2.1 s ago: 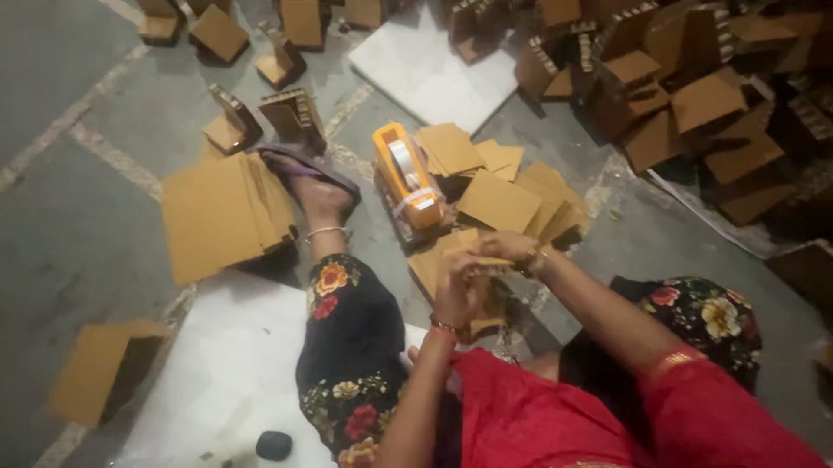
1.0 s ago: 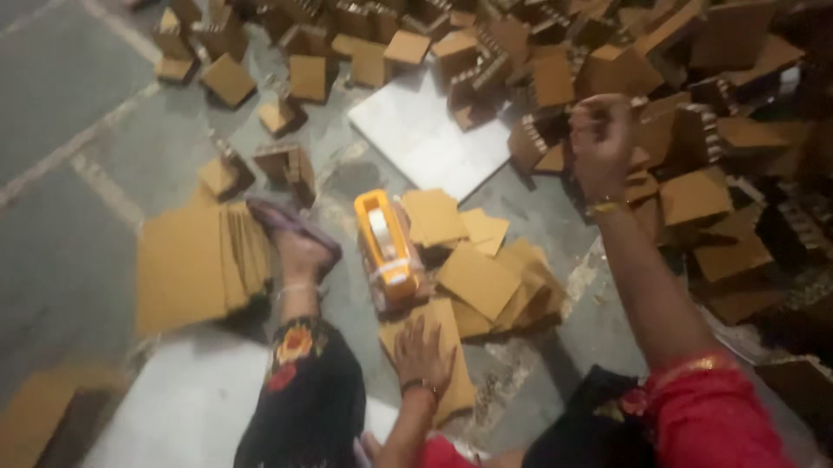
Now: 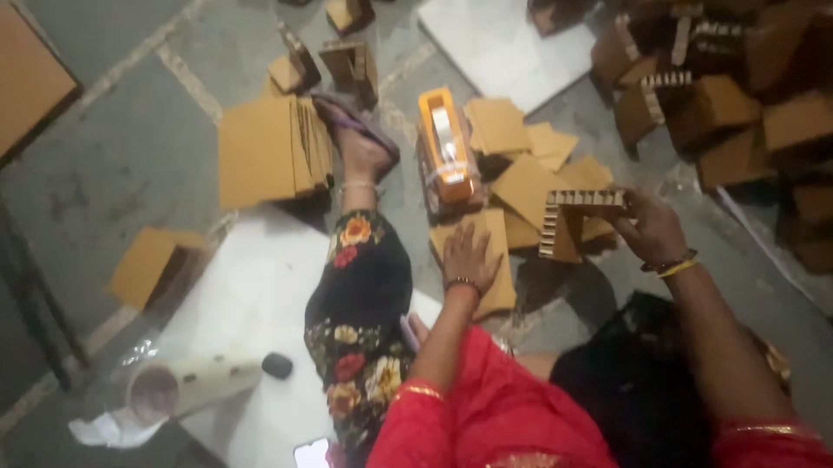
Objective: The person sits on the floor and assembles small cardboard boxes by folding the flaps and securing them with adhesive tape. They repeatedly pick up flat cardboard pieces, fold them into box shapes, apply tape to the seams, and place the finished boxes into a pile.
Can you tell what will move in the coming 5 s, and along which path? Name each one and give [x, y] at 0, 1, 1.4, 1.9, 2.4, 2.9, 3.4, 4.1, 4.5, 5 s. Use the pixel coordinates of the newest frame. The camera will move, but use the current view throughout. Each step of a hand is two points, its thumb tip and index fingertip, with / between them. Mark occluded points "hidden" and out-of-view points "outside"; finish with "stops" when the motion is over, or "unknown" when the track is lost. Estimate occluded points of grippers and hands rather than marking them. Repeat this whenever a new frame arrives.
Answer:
L-shaped honeycomb cardboard piece: [575, 218] [491, 285] [491, 286] [486, 289] [477, 276] [481, 278] [478, 265] [476, 248] [479, 250] [486, 270]
creased brown cardboard strip: [475, 263] [480, 241] [479, 242] [447, 252] [448, 245] hidden hidden hidden hidden hidden
flat brown cardboard sheet: [531, 189] [531, 189] [531, 189] [531, 189] [520, 210] [479, 280] [470, 285] [466, 269] stops
left hand: [499, 257]/[485, 233] [477, 240]/[467, 222] [478, 226]/[470, 221] [466, 274]/[469, 257] [453, 269]/[460, 248] [459, 261]/[464, 245] [457, 261]/[461, 239] [458, 241]/[464, 221] [456, 241]/[467, 222] [463, 264]/[481, 249]
right hand: [610, 216]/[613, 186] [502, 274]/[490, 255] [504, 275]/[494, 256] [489, 281]/[473, 239] [536, 213]/[539, 203] [490, 276]/[508, 263] [495, 256]/[499, 227] [486, 248]/[494, 263] [490, 226]/[491, 208] [489, 238]/[486, 234]

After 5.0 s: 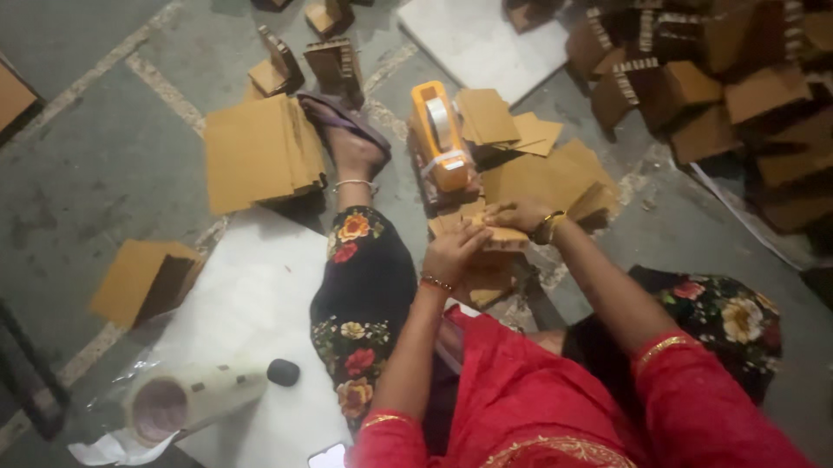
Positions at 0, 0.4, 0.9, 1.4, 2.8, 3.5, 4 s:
L-shaped honeycomb cardboard piece: [492, 250] [462, 210] [473, 238] [475, 226] [488, 241] [474, 230] [485, 227]
left hand: [471, 244]/[488, 227] [439, 220]/[430, 206] [459, 235]/[458, 206] [454, 231]/[459, 207] [467, 232]/[476, 198] [464, 230]/[463, 209] [465, 230]/[466, 209]
right hand: [490, 220]/[485, 219] [489, 232]/[488, 206] [491, 231]/[476, 212] [462, 164]/[469, 176] [491, 242]/[488, 213] [463, 189]/[462, 186] [499, 219]/[501, 197]

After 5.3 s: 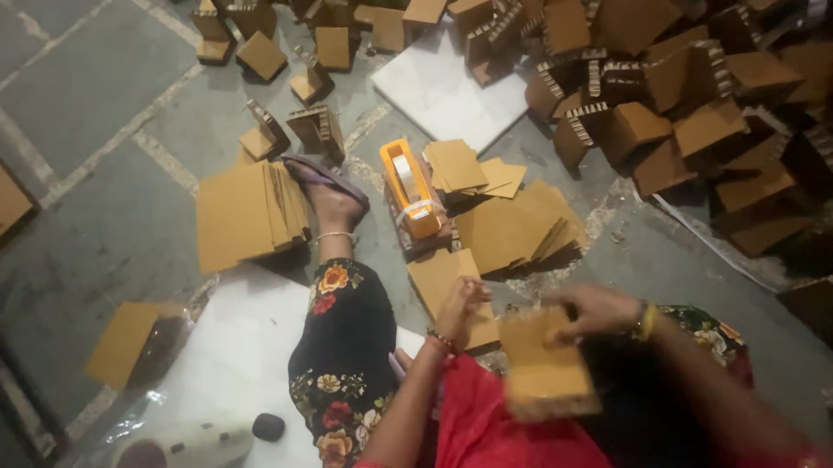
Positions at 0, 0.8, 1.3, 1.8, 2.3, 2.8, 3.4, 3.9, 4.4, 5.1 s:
L-shaped honeycomb cardboard piece: [577, 134] [579, 125] [466, 281] [487, 283] [474, 302] [459, 299] [447, 299] stops
creased brown cardboard strip: [445, 286] [445, 286] [445, 286] [439, 277] [436, 259] [427, 256] [426, 265] hidden hidden hidden
left hand: [473, 288]/[479, 285] [467, 284]/[463, 305] [444, 278]/[441, 282] [437, 269]/[428, 259] [455, 273]/[446, 254] [448, 263]/[438, 244] [415, 261]/[436, 265] [417, 293]/[426, 275] stops
right hand: [552, 341]/[531, 305] [563, 156]/[570, 133] [475, 310]/[459, 291] [488, 271]/[482, 247] [477, 290]/[465, 265] [472, 286]/[457, 278] [446, 285]/[432, 264] [468, 254]/[482, 221] [470, 263]/[470, 237] [471, 248]/[479, 220]

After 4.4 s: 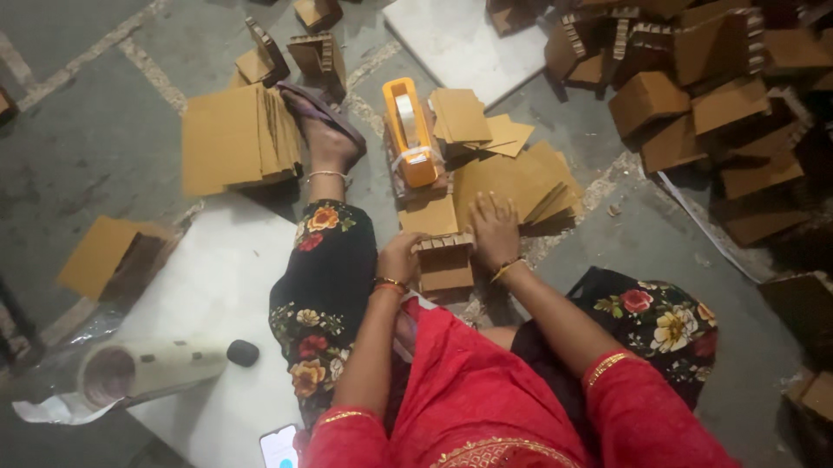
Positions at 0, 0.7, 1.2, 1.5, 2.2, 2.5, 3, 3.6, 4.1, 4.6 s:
L-shaped honeycomb cardboard piece: [444, 260] [445, 261] [435, 255] [448, 256] [438, 237] [440, 233] [447, 231] [455, 239] [429, 207] [435, 230]
flat brown cardboard sheet: [495, 189] [486, 192] [471, 232] [448, 254] [430, 252] [434, 246] [439, 251] [433, 231] [428, 215] [428, 250]
left hand: [417, 254]/[425, 237] [414, 248]/[427, 233] [409, 243]/[421, 227] [412, 239]/[426, 228] [418, 234]/[427, 213] [420, 229]/[428, 207] [418, 227]/[431, 210] [431, 242]/[443, 231] [416, 227]/[397, 221] [422, 230]/[429, 208]
right hand: [470, 230]/[473, 204] [473, 215]/[486, 187] [482, 240]/[481, 230] [458, 259]/[473, 228] [445, 172]/[451, 159] [453, 207]/[453, 216] [461, 226]/[467, 193] [467, 215]/[465, 214] [435, 229]/[460, 202] [441, 223]/[436, 204]

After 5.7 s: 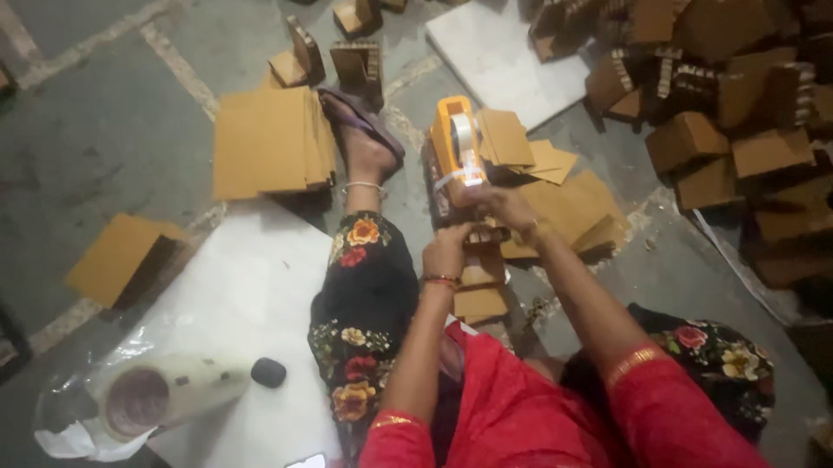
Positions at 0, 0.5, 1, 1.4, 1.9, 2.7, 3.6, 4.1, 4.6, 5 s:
L-shaped honeycomb cardboard piece: [482, 252] [503, 258] [481, 260] [476, 256] [485, 248] [493, 263] [530, 233] hidden hidden hidden
L-shaped honeycomb cardboard piece: [608, 78] [608, 78] [608, 78] [608, 78] [608, 78] [608, 78] [608, 78] [608, 78] [610, 62] [630, 78]
creased brown cardboard strip: hidden [506, 254] hidden hidden hidden hidden [528, 226] hidden hidden hidden
left hand: [457, 246]/[473, 231] [496, 271]/[505, 263] [471, 260]/[474, 227] [467, 254]/[472, 236] [471, 246]/[473, 229] [474, 263]/[481, 243] [481, 270]/[474, 292] [481, 272]/[475, 310] [483, 269]/[482, 303] [494, 271]/[489, 305]
right hand: [478, 205]/[471, 202] [509, 236]/[509, 228] [498, 265]/[495, 240] [475, 174]/[475, 168] [493, 257]/[495, 265] [485, 239]/[480, 242] [555, 205]/[565, 202] [594, 125]/[609, 107] [577, 124]/[588, 103] [593, 101]/[608, 76]

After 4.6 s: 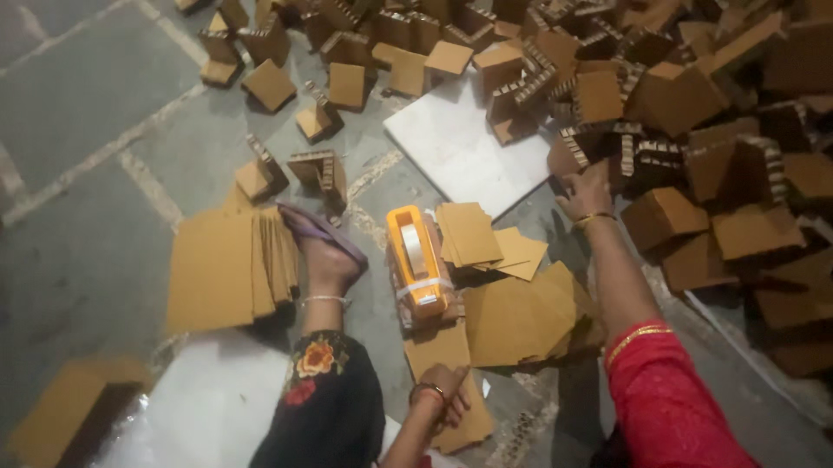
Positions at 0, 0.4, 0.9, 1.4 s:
L-shaped honeycomb cardboard piece: [575, 153] [586, 183] [504, 368] [508, 422]
left hand: [464, 366]/[463, 407] [477, 368]/[471, 409] [443, 344]/[453, 372] [426, 358]/[417, 349]
right hand: [558, 202]/[568, 181] [566, 187]/[580, 162] [494, 398]/[491, 388] [508, 390]/[511, 331]

